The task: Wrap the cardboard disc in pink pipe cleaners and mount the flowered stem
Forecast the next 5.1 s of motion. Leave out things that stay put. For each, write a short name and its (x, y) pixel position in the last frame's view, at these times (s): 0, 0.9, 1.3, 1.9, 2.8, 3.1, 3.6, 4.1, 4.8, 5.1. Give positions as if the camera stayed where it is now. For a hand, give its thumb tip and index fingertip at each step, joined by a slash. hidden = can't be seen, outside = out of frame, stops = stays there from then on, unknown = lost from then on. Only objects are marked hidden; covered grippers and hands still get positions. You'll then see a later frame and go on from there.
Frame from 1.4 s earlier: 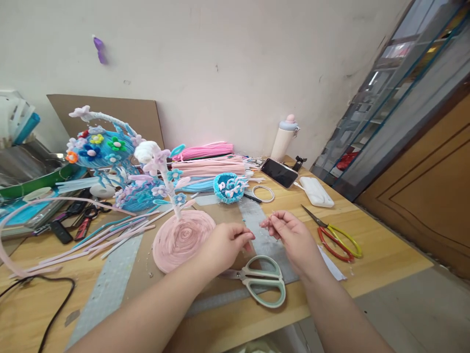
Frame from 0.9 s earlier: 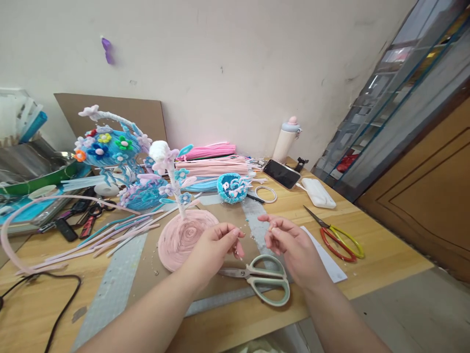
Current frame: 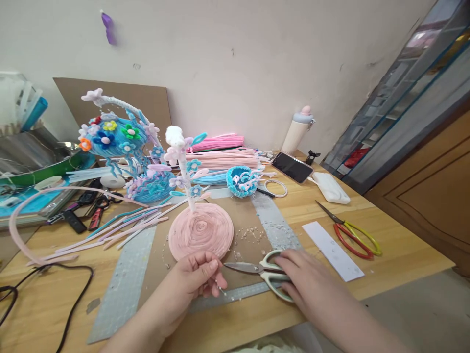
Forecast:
pale green scissors: (269, 273) (284, 300) (270, 300) (268, 297) (285, 293) (307, 294) (293, 309) (291, 311) (281, 317) (283, 317)
short pearl bead strand: (222, 285) (225, 276) (225, 270) (227, 268) (253, 247) (238, 281) (232, 288) (239, 292) (235, 275) (237, 274)
left hand: (223, 259)/(219, 270) (221, 269)/(215, 267) (224, 264)/(218, 266) (226, 263)/(219, 267) (256, 249)/(244, 254) (243, 279)/(238, 275) (236, 288)/(230, 289) (244, 290)/(239, 294) (240, 275)/(235, 298) (242, 274)/(238, 296)
right hand: (284, 279)/(268, 269) (285, 323)/(300, 317) (264, 312)/(286, 314) (265, 310)/(283, 312) (275, 300)/(293, 310) (303, 291)/(299, 308) (293, 309)/(289, 324) (289, 327)/(288, 329) (282, 352)/(294, 334) (278, 350)/(294, 336)

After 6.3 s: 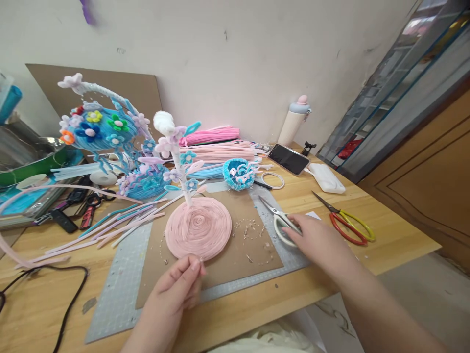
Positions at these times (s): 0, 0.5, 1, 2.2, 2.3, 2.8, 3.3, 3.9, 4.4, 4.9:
short pearl bead strand: (201, 261) (163, 271) (152, 268) (182, 268) (184, 265) (181, 258) (176, 269) (178, 282) (177, 283) (173, 275)
left hand: (202, 261)/(203, 279) (162, 270)/(169, 289) (153, 263)/(158, 268) (184, 256)/(185, 251) (184, 254)/(185, 251) (171, 251)/(170, 247) (163, 257)/(163, 256) (164, 288)/(157, 288) (161, 288)/(157, 291) (160, 287)/(161, 291)
right hand: (287, 227)/(289, 229) (239, 223)/(237, 225) (229, 213)/(230, 212) (181, 265)/(186, 276) (183, 261)/(186, 272) (192, 264)/(194, 268) (192, 271)/(196, 268) (191, 285)/(197, 281) (195, 277)/(200, 272) (206, 270)/(213, 265)

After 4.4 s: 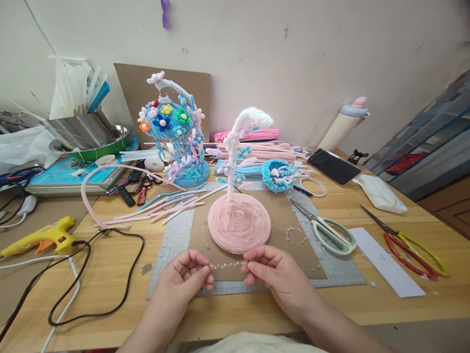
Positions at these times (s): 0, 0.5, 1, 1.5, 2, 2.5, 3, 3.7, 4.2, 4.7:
short pearl bead strand: (227, 265) (219, 257) (218, 267) (235, 260) (244, 270) (244, 287) (247, 264) (244, 260) (248, 254) (242, 266)
left hand: (214, 265)/(207, 267) (206, 265)/(206, 269) (204, 250)/(210, 248) (237, 263)/(228, 258) (253, 274)/(229, 270) (251, 294)/(231, 284) (256, 270)/(251, 276) (250, 267)/(245, 258) (241, 258)/(232, 255) (231, 272)/(227, 271)
right hand: (247, 262)/(245, 260) (254, 259)/(257, 257) (261, 248)/(257, 246) (241, 267)/(234, 261) (240, 277)/(237, 267) (242, 292)/(235, 288) (246, 254)/(243, 255) (262, 249)/(258, 248) (267, 247)/(262, 242) (267, 269)/(265, 264)

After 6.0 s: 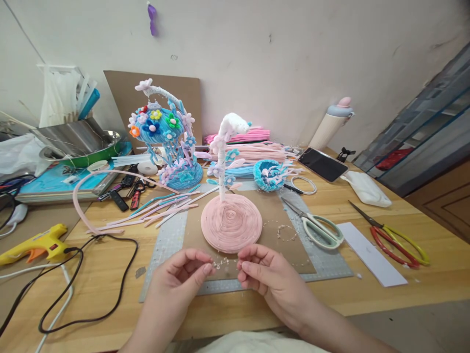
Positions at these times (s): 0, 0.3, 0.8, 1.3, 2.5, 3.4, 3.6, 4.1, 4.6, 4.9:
short pearl bead strand: (224, 262) (225, 262) (227, 272) (225, 277) (208, 286) (224, 299) (227, 297) (223, 301) (221, 310) (225, 305)
left hand: (214, 264)/(209, 261) (211, 261)/(208, 256) (212, 271)/(205, 266) (208, 274)/(206, 270) (189, 284)/(191, 276) (215, 294)/(212, 284) (214, 286)/(211, 278) (213, 278)/(211, 274) (221, 286)/(217, 284) (217, 281)/(217, 266)
right hand: (242, 263)/(241, 258) (241, 266)/(241, 258) (249, 267)/(249, 261) (249, 277)/(247, 269) (232, 271)/(235, 274) (236, 305)/(237, 305) (235, 306)/(237, 304) (234, 320)/(236, 312) (230, 343)/(237, 336) (237, 320)/(242, 316)

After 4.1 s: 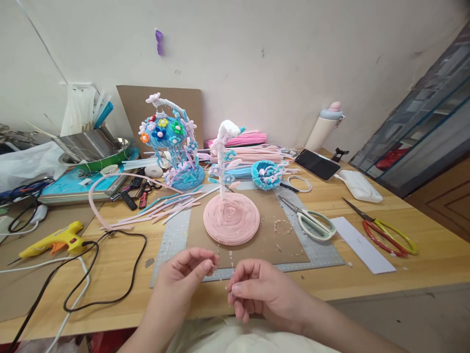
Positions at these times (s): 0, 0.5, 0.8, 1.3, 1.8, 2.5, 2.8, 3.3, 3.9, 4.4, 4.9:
pale green scissors: (310, 221) (310, 221) (310, 221) (310, 221) (310, 221) (310, 221) (310, 221) (310, 221) (311, 212) (308, 205) (308, 205)
short pearl bead strand: (222, 278) (221, 287) (225, 284) (227, 289) (202, 237) stops
long pearl bead strand: (283, 227) (283, 227) (283, 227) (283, 227) (283, 227) (283, 227) (283, 227) (280, 239) (280, 223) (275, 232) (261, 235)
left hand: (214, 259)/(212, 257) (221, 265)/(218, 267) (217, 262)/(218, 253) (221, 278)/(219, 281) (196, 238)/(190, 242) (181, 223)/(180, 221) (190, 224)/(189, 221) (280, 236)/(267, 232) (272, 260)/(285, 251) (270, 256)/(274, 263) (231, 233)/(227, 236)
right hand: (231, 290)/(234, 288) (229, 311)/(236, 308) (235, 295)/(239, 293) (236, 297)/(239, 295) (231, 237)/(233, 238) (291, 259)/(291, 259) (292, 250)/(296, 259) (284, 259)/(285, 263) (298, 229)/(290, 226) (291, 239)/(280, 223) (294, 223)/(293, 232)

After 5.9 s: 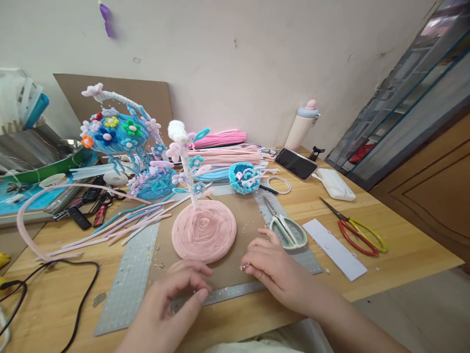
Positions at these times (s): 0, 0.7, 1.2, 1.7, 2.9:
pale green scissors: (283, 227) (282, 225) (287, 223) hidden (290, 322)
long pearl bead strand: (239, 270) (256, 249) stops
left hand: (207, 285)/(210, 284) (247, 270)/(237, 278) (246, 275)/(236, 283) (246, 273)/(237, 277) (251, 279)/(238, 287)
right hand: (248, 263)/(246, 275) (288, 231)/(290, 230) (288, 227)/(290, 225) unknown

